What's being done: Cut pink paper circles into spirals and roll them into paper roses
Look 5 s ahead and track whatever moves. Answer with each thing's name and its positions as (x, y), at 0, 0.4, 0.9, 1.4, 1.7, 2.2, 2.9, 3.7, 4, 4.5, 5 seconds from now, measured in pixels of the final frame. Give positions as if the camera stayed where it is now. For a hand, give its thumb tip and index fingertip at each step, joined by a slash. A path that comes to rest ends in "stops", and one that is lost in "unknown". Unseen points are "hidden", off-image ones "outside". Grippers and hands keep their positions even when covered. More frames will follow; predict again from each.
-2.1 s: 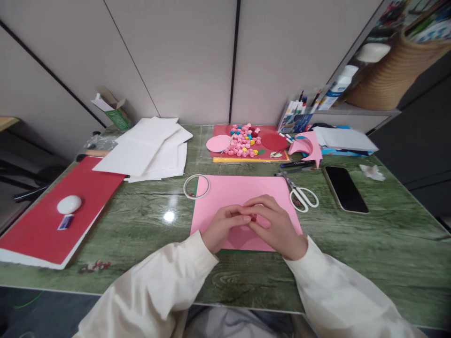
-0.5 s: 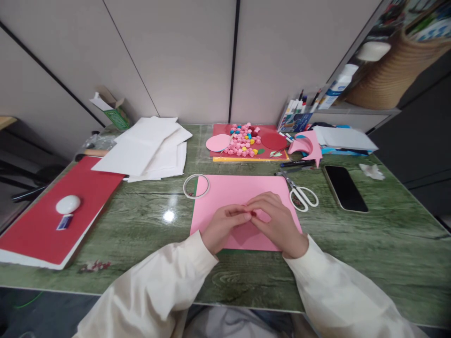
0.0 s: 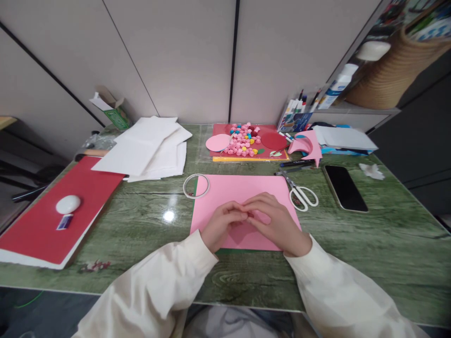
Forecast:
left hand: (249, 217)/(248, 213) (250, 217)/(251, 214) (251, 216)/(254, 212) (249, 213)/(250, 209) (250, 216)/(254, 214) (251, 216)/(254, 212) (251, 215)/(257, 214) (252, 215)/(258, 218) (253, 216)/(259, 216) (250, 213)/(258, 214) (251, 214)/(255, 215)

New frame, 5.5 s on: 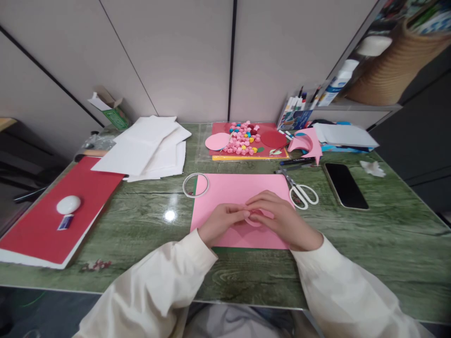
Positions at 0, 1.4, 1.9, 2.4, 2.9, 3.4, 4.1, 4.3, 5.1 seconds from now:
pink paper spiral: (253, 218) (245, 207) (248, 210) (246, 210) (245, 208) (243, 208) (243, 206) (245, 207) (246, 211)
left hand: (250, 213)/(256, 216) (250, 209)/(248, 207) (251, 211)/(250, 210) (250, 210)/(248, 210) (247, 208)/(247, 208) (248, 209)/(247, 207) (244, 206)/(247, 205) (247, 207)/(247, 208) (253, 213)/(249, 215)
right hand: (251, 214)/(245, 211) (252, 209)/(250, 208) (254, 212)/(253, 211) (251, 209)/(251, 208) (250, 208)/(249, 206) (250, 209)/(248, 207) (252, 204)/(251, 204) (253, 206)/(254, 210) (252, 209)/(252, 212)

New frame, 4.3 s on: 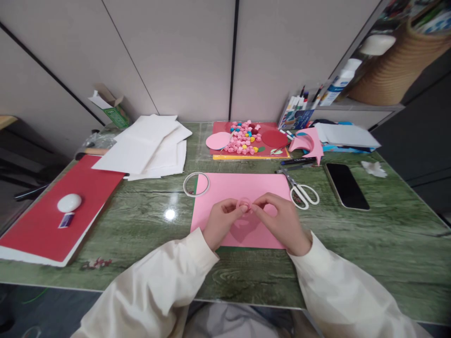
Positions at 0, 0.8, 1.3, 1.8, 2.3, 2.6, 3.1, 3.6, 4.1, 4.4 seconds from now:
pink paper spiral: (245, 207) (247, 211) (248, 217) (247, 220) (249, 221) (250, 223) (250, 227) (251, 220) (249, 216) (246, 214)
left hand: (248, 206)/(248, 207) (253, 213)/(249, 214) (249, 211)/(252, 214) (250, 211)/(251, 219) (251, 212)/(254, 215) (255, 218)/(254, 221) (255, 222)/(255, 226) (253, 214)/(255, 215) (252, 214)/(254, 211) (248, 209)/(251, 209)
right hand: (253, 206)/(254, 209) (253, 208)/(253, 212) (251, 213)/(245, 210) (250, 213)/(243, 211) (250, 214)/(246, 210) (249, 219)/(250, 218) (252, 225)/(248, 222) (249, 215)/(248, 215) (248, 214)/(251, 215) (249, 212)/(247, 209)

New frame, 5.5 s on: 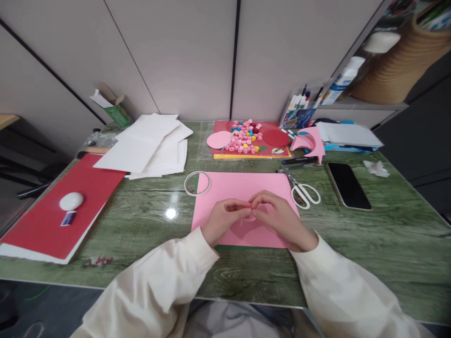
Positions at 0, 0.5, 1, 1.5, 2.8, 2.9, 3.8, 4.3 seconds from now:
left hand: (252, 211)/(252, 206) (254, 213)/(250, 208) (251, 212)/(247, 205) (247, 208)/(244, 200) (247, 206)/(241, 198) (247, 207)/(242, 199) stops
right hand: (254, 211)/(253, 211) (254, 212)/(254, 213) (252, 209)/(250, 210) (250, 210)/(246, 205) (252, 212)/(249, 209) (252, 211)/(248, 209) (250, 210)/(249, 210) (248, 213)/(243, 208)

